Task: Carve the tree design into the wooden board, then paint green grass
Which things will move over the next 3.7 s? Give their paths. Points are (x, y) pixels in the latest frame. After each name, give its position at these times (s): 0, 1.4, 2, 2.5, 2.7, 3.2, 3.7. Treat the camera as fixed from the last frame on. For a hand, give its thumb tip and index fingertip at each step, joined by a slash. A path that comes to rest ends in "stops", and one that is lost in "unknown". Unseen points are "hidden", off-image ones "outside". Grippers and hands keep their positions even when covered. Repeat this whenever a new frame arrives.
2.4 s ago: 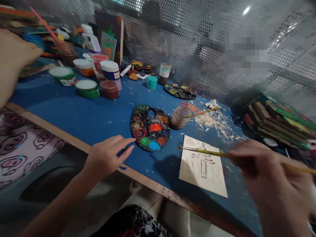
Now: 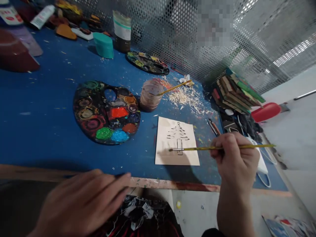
yellow paintbrush: (222, 147) (168, 61) (212, 145) (198, 158) (197, 158) (206, 161) (224, 162)
left hand: (127, 189)/(135, 182) (153, 178)/(156, 167) (155, 176)/(156, 166) (154, 175)/(156, 167) (155, 174)/(157, 166) (154, 175)/(157, 166) (152, 174)/(159, 163)
right hand: (225, 132)/(219, 148) (160, 58)/(164, 65) (228, 134)/(221, 144) (205, 147)/(200, 157) (203, 148)/(197, 157) (209, 152)/(204, 160) (228, 153)/(222, 162)

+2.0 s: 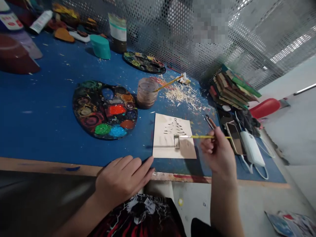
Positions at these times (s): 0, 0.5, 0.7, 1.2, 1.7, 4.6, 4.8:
yellow paintbrush: (205, 137) (193, 150) (192, 150) (201, 152) (218, 153) (238, 153) (221, 149)
right hand: (219, 125)/(214, 135) (199, 139)/(195, 149) (197, 140)/(192, 149) (203, 144)/(198, 151) (222, 145)/(216, 153) (236, 142)/(227, 153) (213, 138)/(206, 153)

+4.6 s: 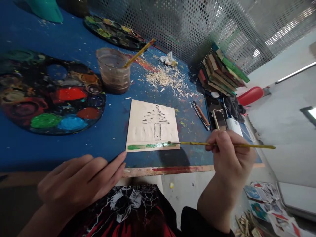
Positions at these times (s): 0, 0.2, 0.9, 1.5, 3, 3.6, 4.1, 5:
yellow paintbrush: (220, 144) (198, 144) (171, 143) (174, 147) (179, 150) (192, 151) (192, 153) (213, 150)
right hand: (219, 132)/(208, 145) (189, 130)/(181, 149) (163, 132)/(158, 149) (167, 136)/(161, 154) (169, 140)/(164, 155) (187, 141)/(182, 154) (184, 142)/(178, 159) (210, 140)/(206, 155)

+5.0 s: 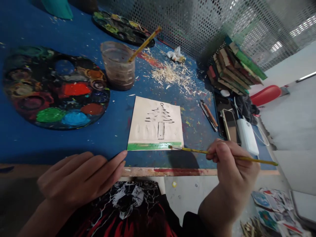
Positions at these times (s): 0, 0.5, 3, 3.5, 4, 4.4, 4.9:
yellow paintbrush: (221, 155) (227, 151) (225, 147) (228, 147) (190, 143) (215, 146) (197, 148)
right hand: (219, 143)/(213, 159) (237, 147)/(226, 150) (220, 143)/(215, 148) (228, 142)/(220, 146) (183, 141)/(178, 149) (210, 142)/(204, 147) (186, 147)/(180, 152)

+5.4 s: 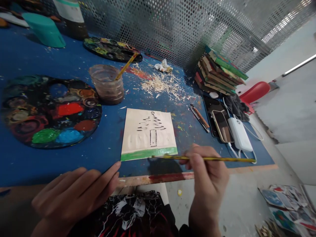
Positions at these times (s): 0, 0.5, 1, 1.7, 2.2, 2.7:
yellow paintbrush: (202, 159) (188, 155) (220, 164) (163, 168) (162, 171) (192, 168)
right hand: (193, 156)/(188, 161) (179, 154)/(174, 160) (203, 159)/(198, 164) (144, 171)/(139, 174) (143, 174)/(138, 176) (174, 165)/(168, 171)

